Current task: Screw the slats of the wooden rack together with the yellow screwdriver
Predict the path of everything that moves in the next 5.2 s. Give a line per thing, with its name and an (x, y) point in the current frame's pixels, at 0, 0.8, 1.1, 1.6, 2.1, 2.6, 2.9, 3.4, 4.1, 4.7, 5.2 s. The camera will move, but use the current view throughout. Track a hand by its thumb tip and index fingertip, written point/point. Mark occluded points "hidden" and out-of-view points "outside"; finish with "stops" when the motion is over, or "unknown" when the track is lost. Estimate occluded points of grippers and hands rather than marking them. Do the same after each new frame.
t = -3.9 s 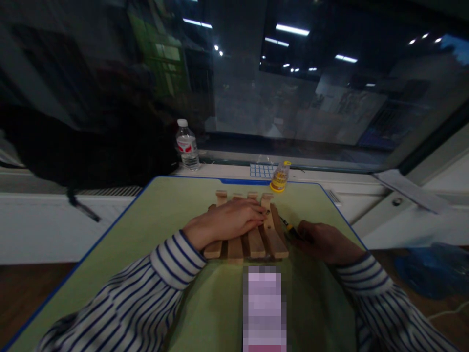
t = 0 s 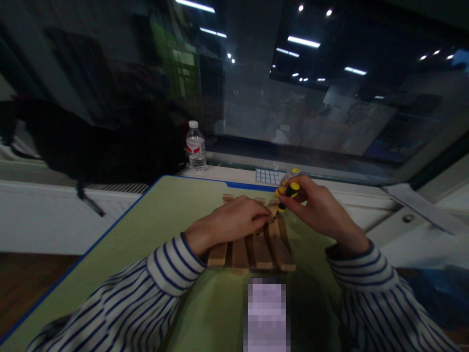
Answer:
left hand: (269, 220)/(270, 227) (280, 212)/(280, 206) (280, 209)/(282, 207) (279, 210)/(284, 209) (280, 209)/(284, 207) stops

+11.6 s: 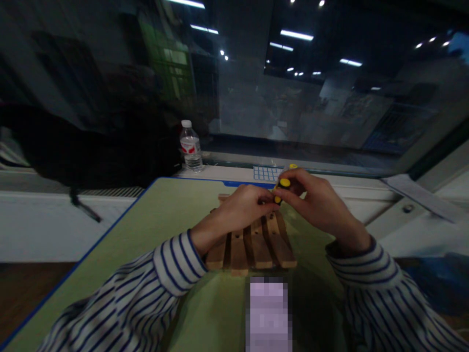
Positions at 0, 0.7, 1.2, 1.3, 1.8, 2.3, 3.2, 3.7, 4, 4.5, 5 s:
left hand: (277, 206)/(279, 206) (276, 207)/(280, 207) (278, 207)/(280, 206) (278, 207)/(280, 206) (278, 207)/(281, 205) (278, 207)/(280, 207) (261, 202)/(262, 203) (261, 204)/(263, 205) (264, 205)/(268, 206) (263, 207)/(270, 202) (266, 217)/(266, 220)

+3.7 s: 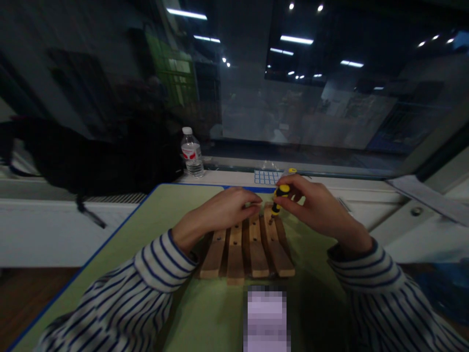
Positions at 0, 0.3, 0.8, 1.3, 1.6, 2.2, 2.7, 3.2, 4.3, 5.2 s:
left hand: (260, 210)/(262, 210) (263, 211)/(267, 212) (263, 212)/(270, 207) (264, 223)/(265, 226) (266, 235)/(268, 249) (265, 239)/(260, 252) (239, 219)/(246, 198) (237, 215)/(240, 215) (252, 201)/(255, 202) (274, 215)/(275, 215)

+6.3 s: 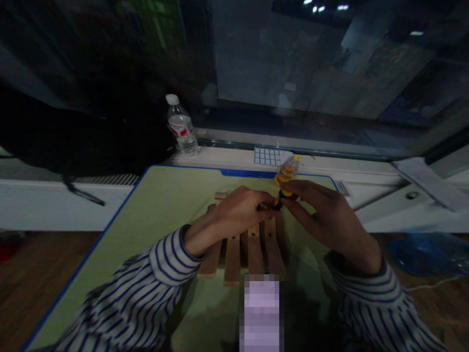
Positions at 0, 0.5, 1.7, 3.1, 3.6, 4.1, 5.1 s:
right hand: (289, 205)/(279, 190) (285, 205)/(281, 191) (284, 208)/(276, 191) (284, 212)/(275, 187) (283, 210)/(273, 193) stops

